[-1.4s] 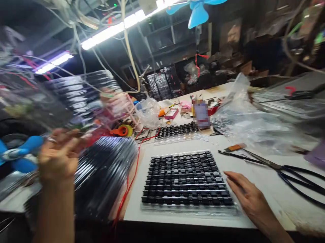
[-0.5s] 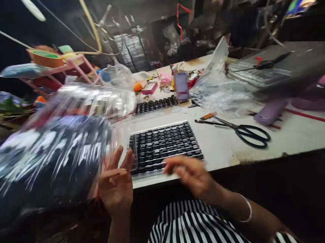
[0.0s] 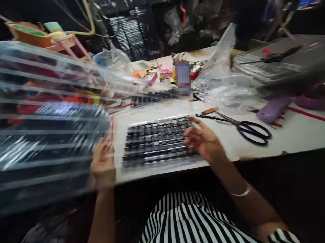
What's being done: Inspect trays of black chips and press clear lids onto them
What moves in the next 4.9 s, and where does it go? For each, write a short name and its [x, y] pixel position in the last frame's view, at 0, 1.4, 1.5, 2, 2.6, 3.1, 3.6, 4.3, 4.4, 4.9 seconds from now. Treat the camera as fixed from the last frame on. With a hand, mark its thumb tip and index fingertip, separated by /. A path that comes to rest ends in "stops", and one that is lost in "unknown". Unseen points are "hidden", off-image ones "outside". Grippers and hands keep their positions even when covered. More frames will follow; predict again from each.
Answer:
clear ribbed plastic lid: hidden [162, 140] [163, 142] [163, 141] [169, 136] [147, 122] [145, 120] [153, 123] [153, 127] [161, 141]
right hand: [191, 128]/[188, 122] [192, 130]/[183, 122] [188, 130]/[182, 122] [183, 135]/[182, 124] [210, 117]/[203, 111] [154, 150]/[146, 145] [152, 134]/[141, 131] [169, 145]/[155, 139] [176, 137]/[166, 130] [208, 124]/[204, 119]

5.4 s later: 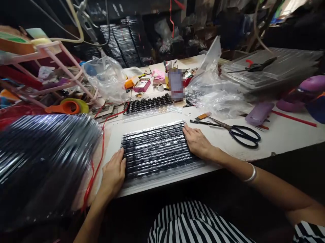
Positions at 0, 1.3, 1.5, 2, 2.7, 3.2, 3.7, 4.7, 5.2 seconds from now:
clear ribbed plastic lid: [158, 151] [159, 151] [158, 151] [160, 150] [156, 152] [155, 149] [159, 145] [183, 116] [185, 113]
left hand: [126, 160]/[125, 149] [121, 152]/[118, 151] [128, 152]/[129, 141] [134, 145]/[132, 136] [114, 158]/[118, 148] [116, 167]/[117, 155] [121, 168]/[122, 156] [133, 165]/[135, 163] [136, 163]/[137, 163]
right hand: [191, 138]/[183, 130] [186, 136]/[189, 132] [185, 136]/[178, 130] [153, 139]/[156, 130] [180, 144]/[177, 134] [185, 139]/[187, 128] [189, 130]/[188, 121] [213, 124]/[205, 116] [214, 124]/[206, 116]

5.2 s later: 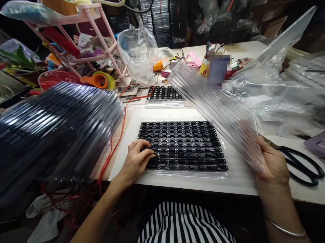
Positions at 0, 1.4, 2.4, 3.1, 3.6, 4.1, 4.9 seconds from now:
clear ribbed plastic lid: [218, 113] [221, 112] [194, 123] [177, 129] [178, 146] [179, 146] [177, 144]
left hand: [153, 154]/[154, 154] [134, 152]/[134, 142] [137, 127]/[145, 126] [127, 146]/[127, 138] [125, 160]/[127, 149] [128, 156]/[133, 150] [162, 144]/[157, 128]
right hand: [257, 137]/[248, 124] [260, 138]/[250, 126] [258, 134]/[257, 119] [237, 156]/[228, 135] [226, 170]/[228, 144] [236, 173]/[230, 148] [187, 153]/[188, 129]

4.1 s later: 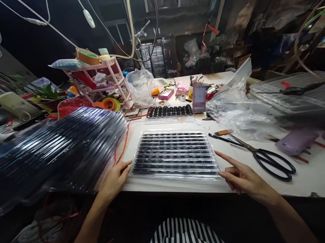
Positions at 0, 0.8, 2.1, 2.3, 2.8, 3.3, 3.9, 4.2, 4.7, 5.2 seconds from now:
clear ribbed plastic lid: [174, 153] [173, 152] [173, 151] [174, 158] [179, 185] [173, 144] [174, 162] stops
tray of black chips: [174, 153] [172, 153] [173, 153] [174, 160] [179, 187] [172, 143] [174, 161] stops
left hand: [132, 164]/[135, 160] [161, 154]/[156, 140] [153, 147]/[150, 136] [136, 170]/[140, 156] [128, 187]/[139, 175] [134, 136]/[135, 136] [163, 148]/[160, 137] [172, 149]/[168, 137] [170, 146]/[167, 136] [148, 155]/[148, 146]
right hand: [219, 169]/[216, 151] [181, 158]/[181, 139] [183, 146]/[183, 134] [209, 160]/[202, 149] [229, 186]/[215, 173] [209, 130]/[212, 133] [184, 149]/[182, 139] [171, 153]/[169, 138] [176, 149]/[173, 138] [189, 160]/[185, 150]

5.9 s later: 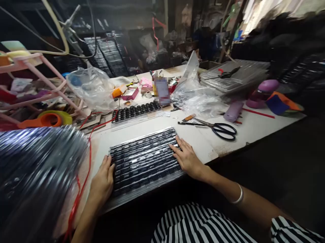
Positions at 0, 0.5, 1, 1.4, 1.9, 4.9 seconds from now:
clear ribbed plastic lid: [146, 163] [197, 171] [216, 184] [254, 192] [250, 185] hidden
tray of black chips: [146, 161] [198, 170] [217, 184] [254, 192] [250, 185] hidden
right hand: [173, 155]/[168, 145] [245, 179]/[234, 171] [264, 176]/[256, 173] [279, 178]/[281, 177] [267, 169]/[270, 167] [179, 148]/[178, 147]

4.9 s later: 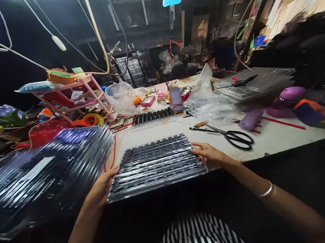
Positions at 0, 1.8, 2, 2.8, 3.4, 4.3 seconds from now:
clear ribbed plastic lid: [156, 163] hidden [50, 130] [69, 158] [89, 148] [89, 148]
tray of black chips: [156, 165] [163, 153] [165, 155] [164, 157] stops
right hand: [189, 151]/[188, 150] [185, 142]/[180, 130] [158, 175]/[152, 163] [144, 182]/[143, 166] [182, 152]/[176, 146] [169, 169]/[166, 157]

